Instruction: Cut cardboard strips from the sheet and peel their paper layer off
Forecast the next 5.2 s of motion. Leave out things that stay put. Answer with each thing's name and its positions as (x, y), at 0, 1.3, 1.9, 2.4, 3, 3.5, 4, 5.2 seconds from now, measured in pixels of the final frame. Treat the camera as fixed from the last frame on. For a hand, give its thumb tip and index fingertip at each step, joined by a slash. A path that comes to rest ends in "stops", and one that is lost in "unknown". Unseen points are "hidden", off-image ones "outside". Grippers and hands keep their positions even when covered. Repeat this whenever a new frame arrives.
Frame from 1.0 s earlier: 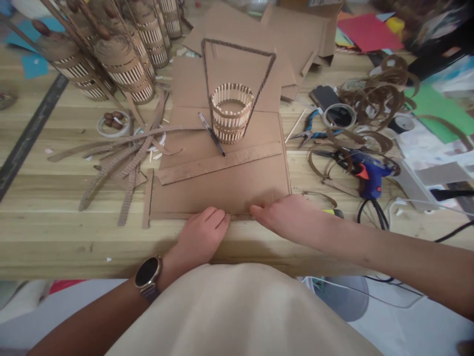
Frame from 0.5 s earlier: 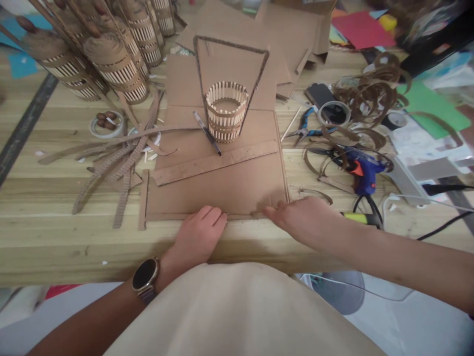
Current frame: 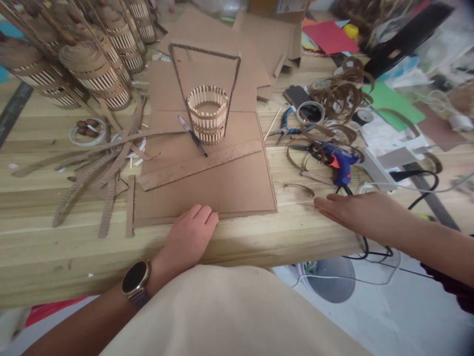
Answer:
yellow and black utility knife: hidden (299, 223) (311, 247) (314, 233) (305, 216) (306, 211) (305, 209) (301, 218)
large brown cardboard sheet: (201, 173) (206, 162) (201, 165) (203, 164) (203, 165) (205, 164) (209, 160) (210, 161)
left hand: (215, 218)/(212, 224) (239, 207)/(243, 182) (237, 204)/(247, 192) (234, 207)/(247, 198) (236, 206)/(247, 202) (242, 212)/(252, 205) (249, 205)/(259, 198) (249, 201)/(259, 195)
right hand: (327, 209)/(321, 211) (286, 204)/(295, 194) (298, 206)/(299, 210) (305, 229)/(305, 219) (313, 227)/(303, 204) (312, 220)/(297, 201) (308, 217)/(299, 198) (300, 223)/(294, 204)

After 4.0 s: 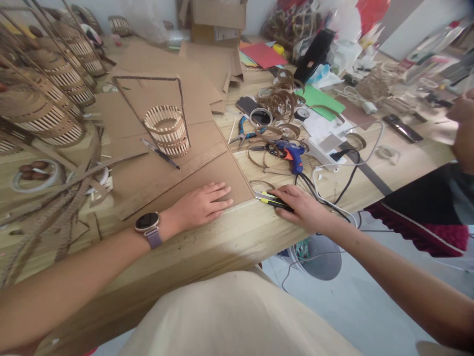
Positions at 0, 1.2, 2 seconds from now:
yellow and black utility knife: (275, 202) (272, 211) (272, 214)
left hand: (223, 211)/(231, 202) (222, 207)/(231, 200) (204, 205)/(217, 196)
right hand: (277, 208)/(266, 193) (271, 216)/(263, 200) (270, 219)/(263, 203)

